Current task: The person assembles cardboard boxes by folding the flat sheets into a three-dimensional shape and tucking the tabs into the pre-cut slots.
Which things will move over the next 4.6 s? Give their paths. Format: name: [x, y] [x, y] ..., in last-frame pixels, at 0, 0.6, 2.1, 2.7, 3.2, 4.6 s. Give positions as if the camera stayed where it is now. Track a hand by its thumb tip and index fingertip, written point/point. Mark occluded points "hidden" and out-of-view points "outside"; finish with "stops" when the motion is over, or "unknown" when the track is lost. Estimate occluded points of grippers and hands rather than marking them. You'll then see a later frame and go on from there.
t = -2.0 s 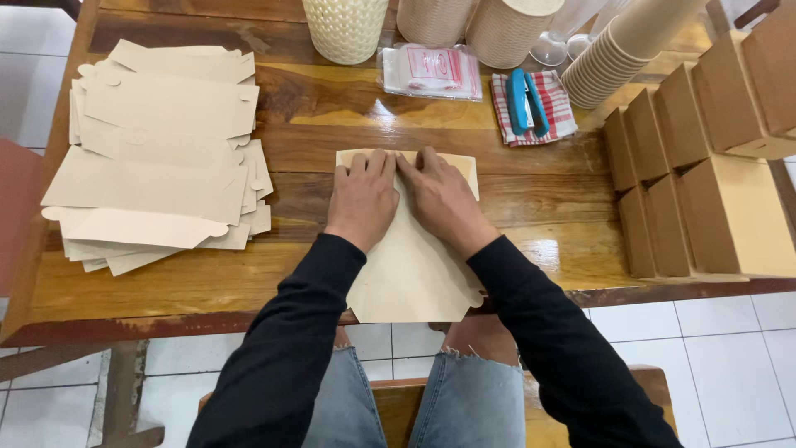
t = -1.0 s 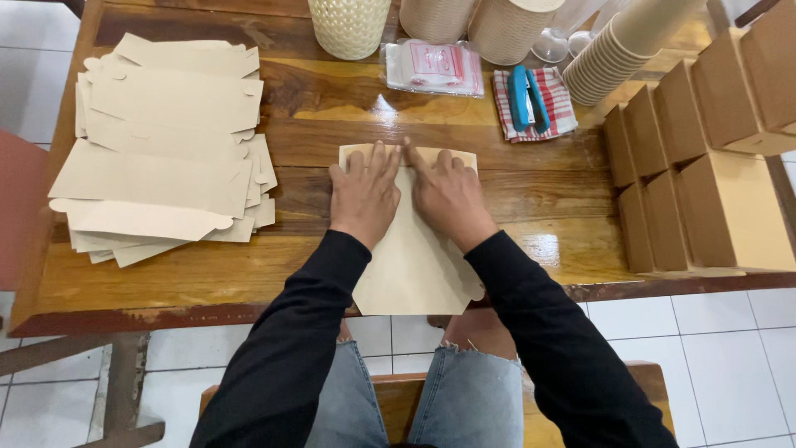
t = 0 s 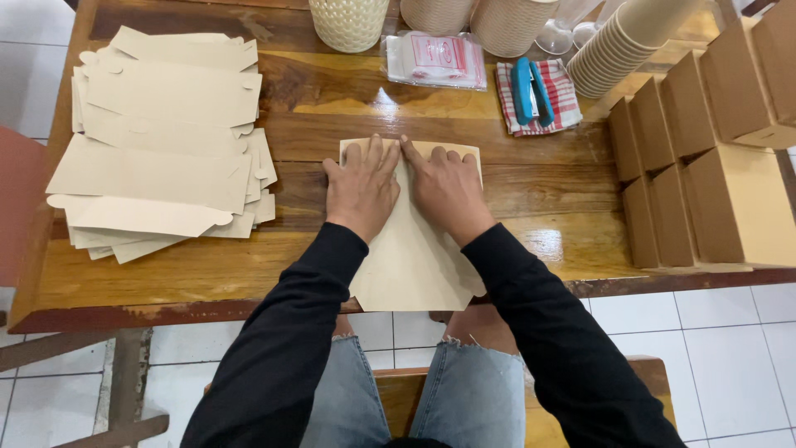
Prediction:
flat kraft cardboard box blank: [412, 224] [414, 225] [409, 201] [405, 215] [407, 217] [411, 219]
left hand: [392, 176]/[394, 145] [396, 176]/[363, 141] [394, 250]/[387, 224] [371, 219]/[338, 205] [385, 216]/[381, 190] [397, 224]/[375, 169]
right hand: [425, 174]/[406, 142] [430, 172]/[455, 147] [438, 117]/[444, 120] [456, 216]/[443, 210] [427, 260]/[431, 230] [412, 207]/[420, 163]

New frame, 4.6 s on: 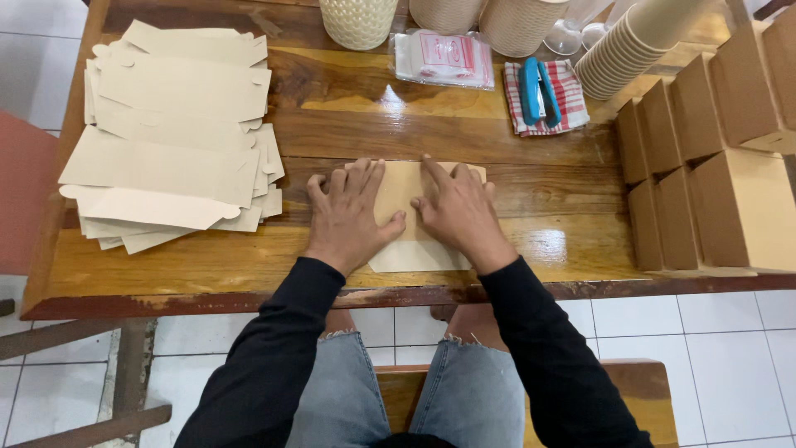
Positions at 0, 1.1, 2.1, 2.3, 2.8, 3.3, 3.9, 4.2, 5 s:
flat kraft cardboard box blank: [414, 214] [413, 214] [412, 210] [404, 207] [414, 172] [411, 171] [404, 202] [405, 192] [413, 210]
left hand: [401, 219]/[379, 164] [397, 217]/[380, 165] [382, 192]/[332, 134] [391, 238]/[350, 175] [411, 241]/[406, 223] [408, 224]/[405, 201] [385, 232]/[383, 204] [400, 231]/[405, 202] [390, 204]/[389, 190]
right hand: [416, 202]/[424, 158] [411, 207]/[411, 164] [415, 270]/[410, 174] [428, 217]/[416, 181] [440, 99]/[448, 106] [445, 108]/[431, 107] [441, 252]/[414, 207] [401, 188]/[401, 139] [415, 214]/[411, 184]

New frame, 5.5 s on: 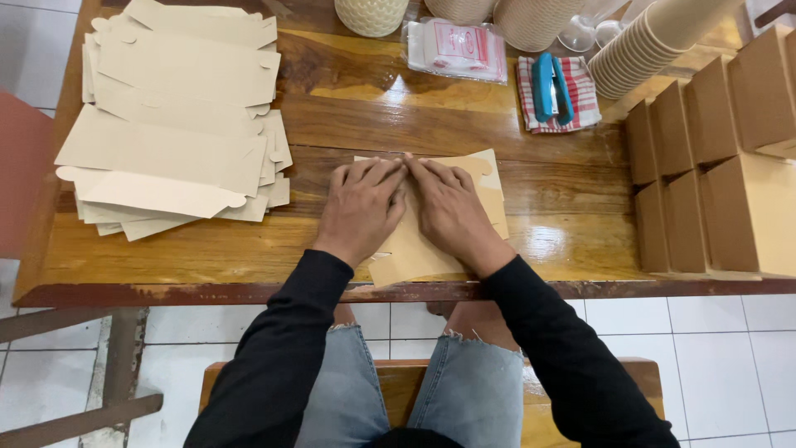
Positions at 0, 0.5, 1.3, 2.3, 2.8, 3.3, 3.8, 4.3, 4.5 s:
flat kraft cardboard box blank: [427, 217] [423, 217] [426, 217] [424, 216] [426, 215] [428, 208] [428, 165] [429, 148] [426, 140]
left hand: [402, 195]/[407, 175] [401, 195]/[393, 163] [401, 196]/[395, 162] [402, 195]/[397, 161] [402, 196]/[388, 158] [386, 171]/[361, 129] [386, 202]/[365, 159] [415, 222]/[415, 223] [415, 218]/[410, 195]
right hand: [428, 195]/[407, 156] [419, 196]/[479, 139] [415, 197]/[467, 136] [414, 199]/[475, 137] [413, 221]/[447, 150] [474, 266]/[451, 191] [467, 109]/[478, 88] [493, 76]/[485, 66] [515, 94]/[502, 82]

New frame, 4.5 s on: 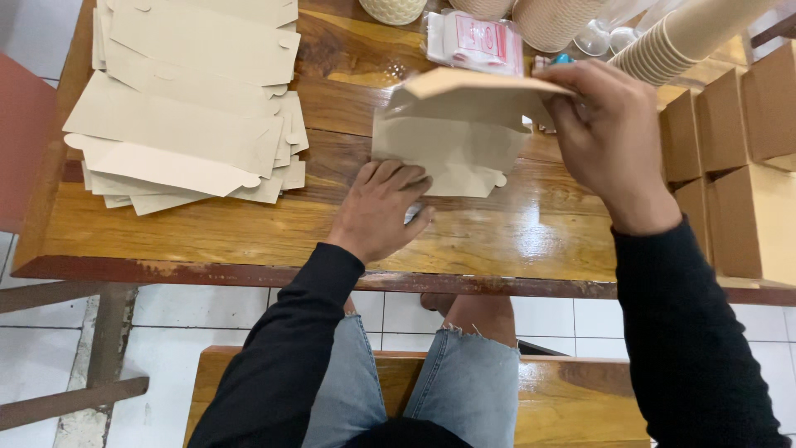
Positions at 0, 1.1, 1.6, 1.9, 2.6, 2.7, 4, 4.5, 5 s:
flat kraft cardboard box blank: [450, 131] [441, 212] [444, 221] [436, 228] [435, 230] [435, 230] [435, 230] [439, 229] [442, 224]
left hand: [432, 210]/[426, 187] [395, 197]/[412, 175] [397, 153]/[391, 123] [410, 176]/[416, 158] [408, 179]/[413, 143] [409, 181]/[410, 143] [409, 180]/[410, 140] [407, 173]/[404, 133] [406, 165]/[400, 128]
right hand: [547, 90]/[536, 77] [445, 175]/[441, 137] [438, 194]/[435, 160] [432, 196]/[426, 179] [429, 193]/[490, 139] [428, 194]/[492, 134] [424, 196]/[493, 136] [422, 256]/[448, 184] [480, 297]/[465, 263]

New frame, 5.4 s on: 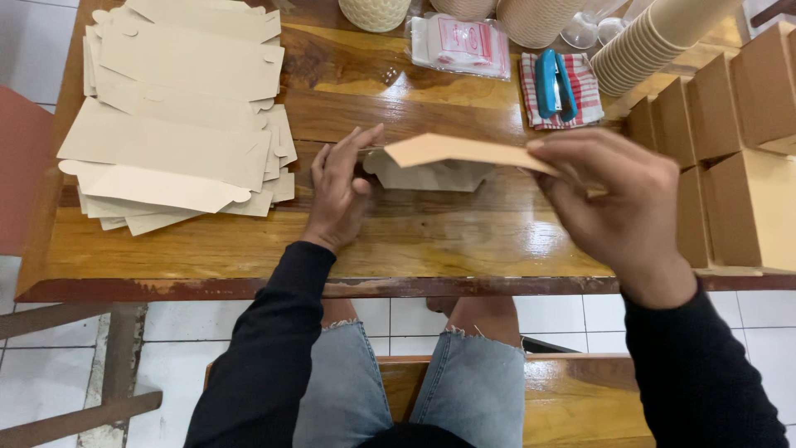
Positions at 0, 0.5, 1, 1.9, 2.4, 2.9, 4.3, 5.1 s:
flat kraft cardboard box blank: [448, 162] [445, 126] [440, 156] [440, 171] [452, 189] [455, 197] [457, 198] [463, 203]
left hand: [359, 185]/[382, 127] [387, 188]/[371, 119] [412, 222]/[415, 175] [389, 169]/[375, 143] [361, 145]/[344, 119] [377, 186]/[365, 120] [351, 160]/[343, 112] [364, 160]/[347, 107]
right hand: [533, 166]/[533, 155] [512, 58]/[525, 48] [476, 78]/[462, 62] [427, 201]/[452, 163] [478, 226]/[448, 183] [455, 231]/[447, 192] [383, 156]/[377, 142] [395, 150]/[390, 133]

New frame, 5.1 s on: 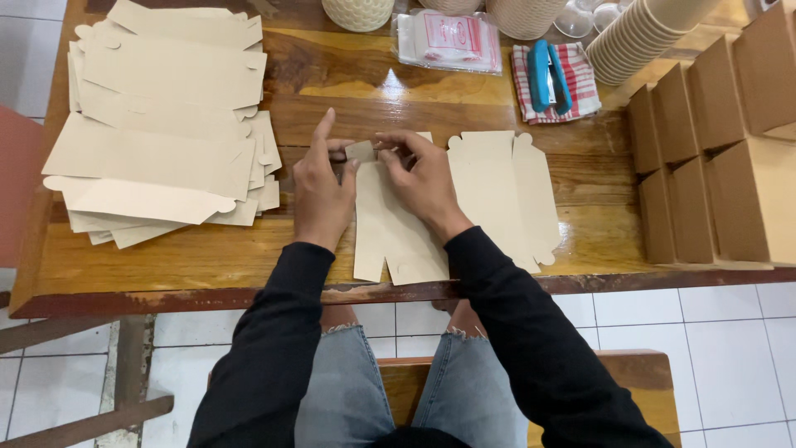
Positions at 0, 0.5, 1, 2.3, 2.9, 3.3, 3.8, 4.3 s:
left hand: [352, 165]/[330, 111] [359, 173]/[369, 168] [353, 201]/[361, 184] [348, 200]/[354, 167] [349, 199]/[350, 168] [377, 203]/[348, 171] [384, 211]/[377, 194] [383, 213]/[378, 194]
right hand: [383, 153]/[376, 136] [394, 166]/[372, 163] [389, 179]/[360, 155] [382, 176]/[371, 172] [369, 166]/[380, 160] [375, 162]/[381, 154] [419, 159]/[419, 106] [417, 164]/[406, 124]

